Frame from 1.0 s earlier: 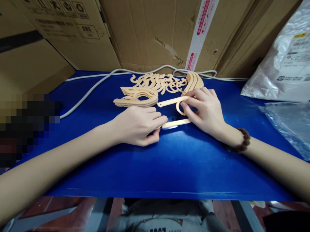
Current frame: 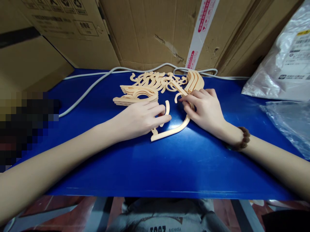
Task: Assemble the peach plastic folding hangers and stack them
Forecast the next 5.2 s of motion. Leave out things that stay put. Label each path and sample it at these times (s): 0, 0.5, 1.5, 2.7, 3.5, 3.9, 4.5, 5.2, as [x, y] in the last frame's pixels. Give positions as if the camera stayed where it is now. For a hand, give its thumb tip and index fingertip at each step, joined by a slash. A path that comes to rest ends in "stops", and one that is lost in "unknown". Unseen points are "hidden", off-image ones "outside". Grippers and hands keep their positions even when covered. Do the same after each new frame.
peach plastic folding hanger: [183, 119] [183, 118] [179, 116] [176, 116] [168, 124] [161, 125] [160, 125] [158, 123]
left hand: [159, 117]/[167, 118] [152, 119]/[171, 121] [167, 127]/[172, 124] [166, 120]/[176, 114] [163, 120]/[170, 119] [166, 118]/[166, 118] [163, 113]/[163, 112] [138, 72]/[125, 75]
right hand: [184, 103]/[181, 103] [183, 103]/[181, 103] [183, 106]/[181, 108] [184, 112]/[184, 116] [171, 136]/[176, 132] [168, 132]/[174, 129] [170, 135]/[182, 133] [170, 134]/[182, 132]

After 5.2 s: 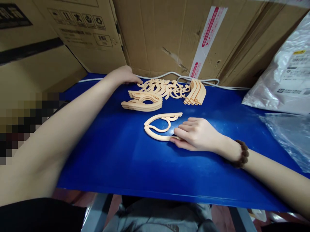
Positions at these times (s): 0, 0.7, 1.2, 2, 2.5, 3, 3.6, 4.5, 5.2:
peach plastic folding hanger: [160, 127] [160, 127] [161, 130] [168, 129] [171, 128] [175, 126] [175, 122] [178, 124] [178, 125]
peach hooked hanger extension arm: [142, 85] [142, 65] [184, 109] [187, 108] [190, 114] [191, 116] [193, 119] [196, 124] [193, 126]
left hand: [144, 79]/[132, 81] [144, 54]/[136, 60] [181, 106]/[176, 110] [169, 130]/[173, 124] [180, 143]/[182, 126] [176, 132]/[174, 131] [177, 127]/[175, 127] [176, 129]/[179, 126] [177, 129]/[176, 128]
right hand: [171, 139]/[182, 137] [171, 134]/[183, 134] [178, 119]/[182, 104] [189, 111]/[191, 115] [192, 118]/[190, 116] [191, 117]/[198, 124] [193, 120]/[196, 127] [189, 128]/[193, 129] [189, 128]/[195, 128]

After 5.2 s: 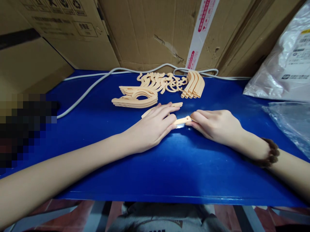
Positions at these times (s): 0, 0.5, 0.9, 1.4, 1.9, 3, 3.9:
left hand: [175, 125]/[175, 125] [175, 124]/[180, 115] [176, 124]/[180, 114] [176, 127]/[180, 120] [177, 126]/[180, 121] [175, 125]/[182, 115] [176, 126]/[180, 119]

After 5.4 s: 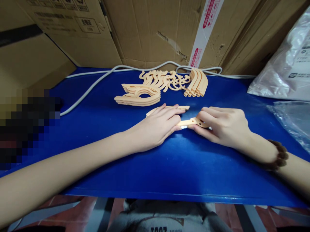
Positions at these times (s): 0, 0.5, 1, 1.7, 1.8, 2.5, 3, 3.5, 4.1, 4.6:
peach plastic folding hanger: [182, 122] [182, 124] [178, 132] [173, 127] [173, 126] [173, 127] [173, 128] [176, 127] [173, 123] [182, 125]
peach hooked hanger extension arm: [202, 123] [203, 128] [206, 143] [202, 136] [201, 122] [183, 130] [176, 135] [177, 137] [178, 131] [187, 130]
left hand: [181, 126]/[180, 126] [180, 129]/[179, 128] [183, 130]/[180, 129] [174, 121]/[181, 112] [174, 121]/[181, 112] [176, 121]/[180, 113] [176, 122]/[181, 114] [178, 126]/[183, 118] [171, 116]/[181, 115] [169, 117]/[185, 108]
right hand: [191, 126]/[201, 124] [190, 129]/[208, 131] [191, 147]/[208, 144] [188, 148]/[191, 133] [188, 144]/[193, 127] [186, 149]/[186, 137] [187, 148]/[180, 142] [190, 141]/[180, 140] [195, 128]/[188, 129] [192, 124]/[190, 114]

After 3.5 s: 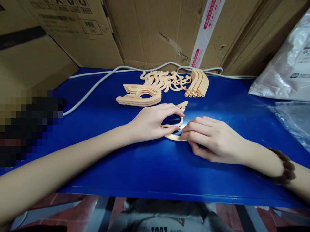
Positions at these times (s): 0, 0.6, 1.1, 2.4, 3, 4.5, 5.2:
peach plastic folding hanger: [177, 127] [174, 123] [182, 125] [185, 114] [183, 96] [143, 91] [142, 90]
peach hooked hanger extension arm: [178, 137] [179, 131] [188, 130] hidden hidden hidden hidden
left hand: [179, 126]/[183, 118] [172, 116]/[182, 115] [170, 118]/[185, 109] [179, 129]/[187, 100] [173, 112]/[182, 78] [138, 100]/[142, 76] unknown
right hand: [191, 141]/[181, 140] [196, 128]/[189, 130] [193, 124]/[191, 115] [200, 109]/[206, 118] [219, 89]/[203, 107] [189, 128]/[183, 115] [189, 128]/[183, 115]

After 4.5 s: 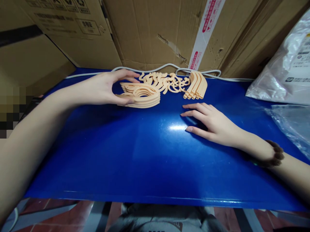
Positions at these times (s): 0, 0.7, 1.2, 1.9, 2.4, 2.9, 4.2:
right hand: [188, 130]/[181, 117] [187, 130]/[181, 117] [188, 130]/[181, 117] [188, 130]/[181, 117] [188, 130]/[181, 117] [190, 126]/[181, 116] [197, 101]/[194, 97]

